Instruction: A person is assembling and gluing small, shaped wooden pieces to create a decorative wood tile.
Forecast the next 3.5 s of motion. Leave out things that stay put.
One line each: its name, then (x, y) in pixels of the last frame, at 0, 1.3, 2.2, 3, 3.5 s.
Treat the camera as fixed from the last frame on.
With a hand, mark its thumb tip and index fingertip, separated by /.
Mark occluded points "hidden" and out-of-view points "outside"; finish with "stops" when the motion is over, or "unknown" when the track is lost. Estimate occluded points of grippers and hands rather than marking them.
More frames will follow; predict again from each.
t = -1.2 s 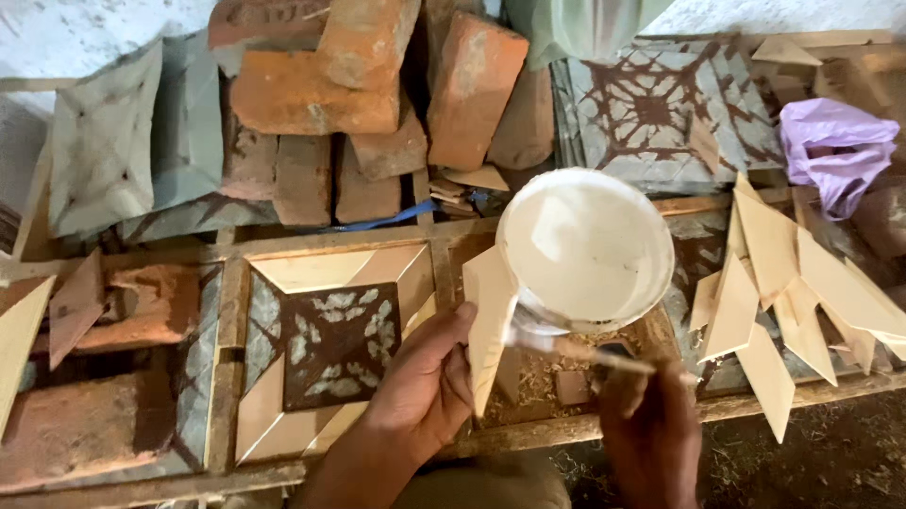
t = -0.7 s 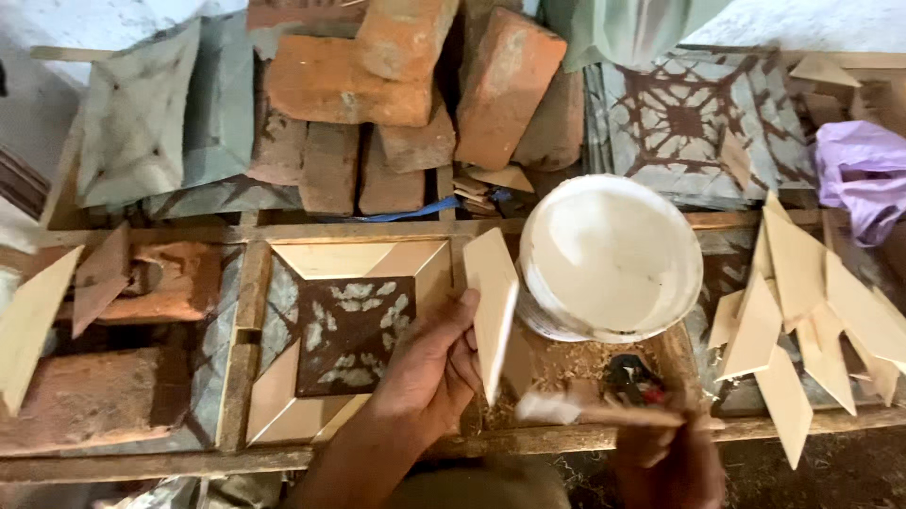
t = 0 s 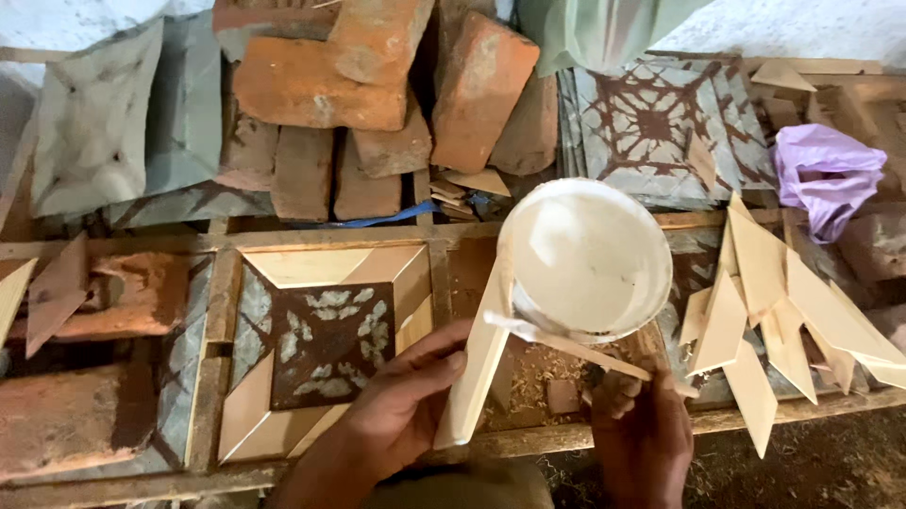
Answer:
pale trapezoid wooden piece: (478, 351) (475, 338) (449, 320) (249, 330) (250, 309)
thin wooden glue stick: (592, 355) (662, 331) (664, 324) (568, 240) hidden
left hand: (460, 362)/(486, 328) (460, 343)/(478, 323) (429, 339)/(449, 308) (221, 376)/(211, 356) (249, 372)/(242, 349)
right hand: (667, 372)/(644, 369) (699, 364)/(699, 378) (640, 349)/(658, 344) (268, 331)/(281, 348) (266, 336)/(293, 325)

